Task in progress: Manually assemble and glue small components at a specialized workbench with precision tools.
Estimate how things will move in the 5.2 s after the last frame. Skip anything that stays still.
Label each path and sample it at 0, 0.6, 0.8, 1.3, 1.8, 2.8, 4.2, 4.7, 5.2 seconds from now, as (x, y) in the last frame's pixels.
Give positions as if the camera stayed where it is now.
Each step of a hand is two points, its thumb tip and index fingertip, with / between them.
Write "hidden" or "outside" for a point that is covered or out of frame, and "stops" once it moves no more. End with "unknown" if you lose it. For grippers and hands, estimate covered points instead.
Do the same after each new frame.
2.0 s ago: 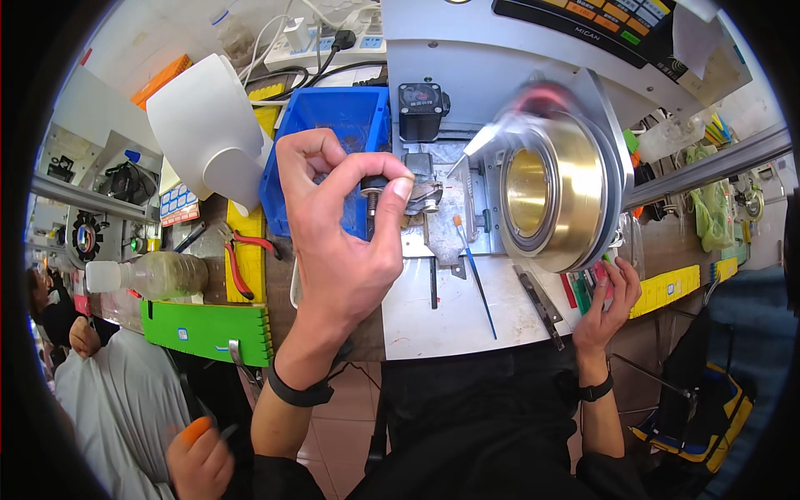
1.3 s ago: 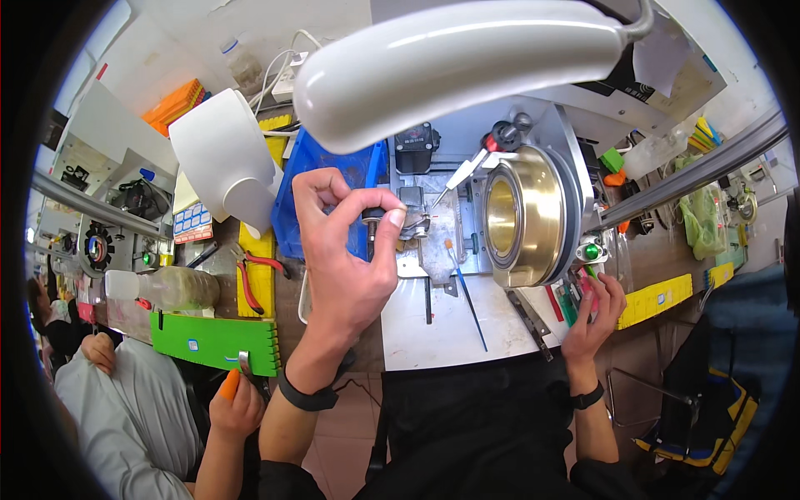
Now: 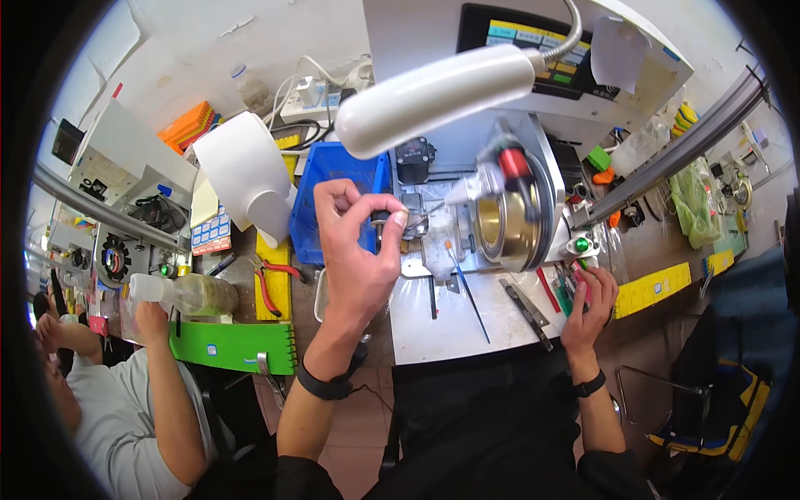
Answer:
gray metal thread snips: (572, 290) (572, 290) (572, 290) (572, 290) (572, 290) (572, 290) (567, 279) (512, 339) (447, 236)
tiny thread-wrapped metal component: (412, 214) (422, 223) (422, 231) (437, 244) (419, 229) (429, 212) (421, 209) (426, 198) (428, 195)
left hand: (399, 221)/(393, 211) (409, 226)/(401, 218) (415, 238)/(406, 227) (423, 251)/(422, 238) (403, 238)/(400, 230) (412, 216)/(416, 209) (405, 206)/(399, 203) (414, 199)/(410, 195) (417, 193)/(415, 189)
right hand: (583, 285)/(584, 272) (490, 354)/(462, 362) (441, 270)/(412, 272) (442, 231)/(429, 236) (434, 225)/(420, 237) (459, 356)/(446, 346) (571, 292)/(576, 283) (524, 354)/(511, 324) (447, 250)/(455, 216)

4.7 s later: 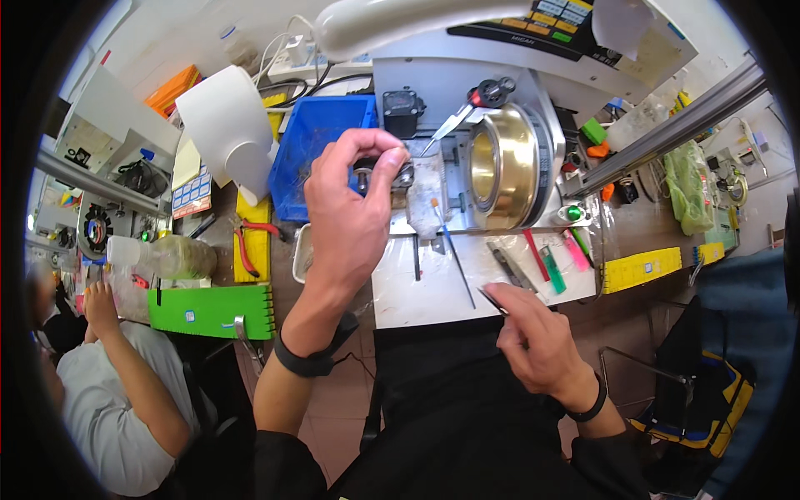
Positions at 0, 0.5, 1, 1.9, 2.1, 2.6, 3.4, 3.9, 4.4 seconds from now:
gray metal thread snips: (496, 304) (429, 188) (426, 190) (537, 289) (559, 260) (561, 268) stops
tiny thread-wrapped metal component: (409, 151) (411, 148) (412, 153) (295, 121) hidden hidden hidden hidden hidden
left hand: (396, 152)/(391, 147) (399, 145)/(397, 141) (400, 146)/(397, 142) (285, 115)/(286, 111) (299, 135)/(303, 127) (352, 212)/(347, 205) (401, 199)/(392, 210) (413, 190)/(407, 198) (406, 186)/(399, 189)
right hand: (509, 321)/(496, 288) (429, 204)/(438, 168) (429, 200)/(432, 171) (527, 285)/(534, 264) (557, 259)/(563, 242) (473, 302)/(460, 287) (428, 170)/(416, 173) (437, 164)/(432, 164) (445, 149)/(438, 157)

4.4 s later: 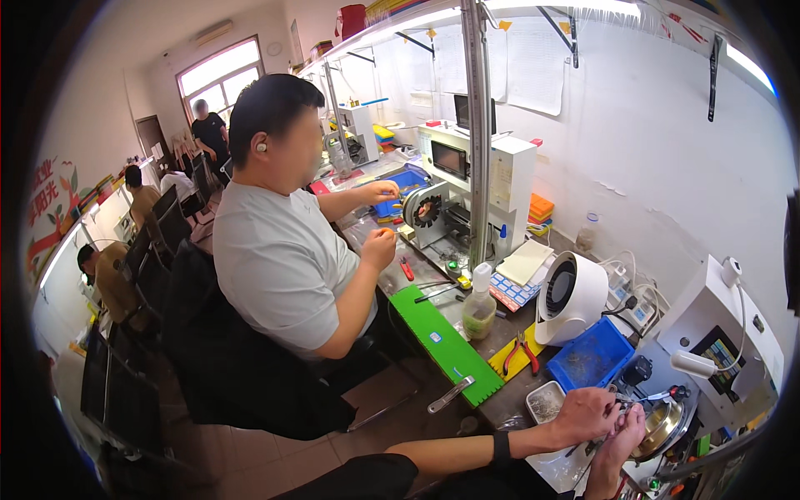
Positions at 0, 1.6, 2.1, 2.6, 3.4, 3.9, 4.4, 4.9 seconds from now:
tiny metal hook component: hidden (639, 401) (641, 401) hidden hidden hidden (608, 429) (601, 434)
left hand: (614, 408)/(609, 406) (629, 404)/(632, 402) (627, 410)/(630, 407) (615, 431)/(619, 427) (623, 440)/(620, 434) (624, 445)/(620, 439) (601, 429)/(608, 425) (596, 431)/(602, 427)
right hand: (639, 405)/(633, 406) (680, 400)/(693, 394) (671, 396)/(681, 392) (675, 396)/(686, 383) (689, 392)/(697, 386) (697, 404)/(705, 394) unknown

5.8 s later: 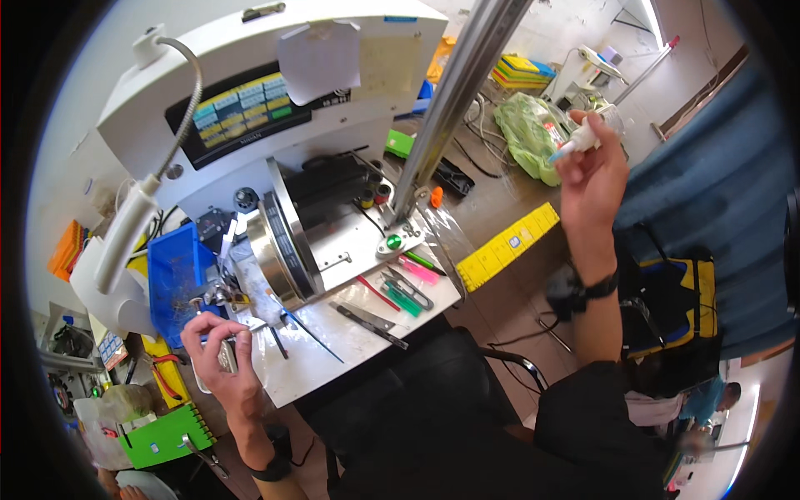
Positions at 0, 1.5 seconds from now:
white glue bottle with blue nozzle: (585, 135) (327, 256)
right hand: (597, 117)/(574, 116) (307, 265)/(297, 264)

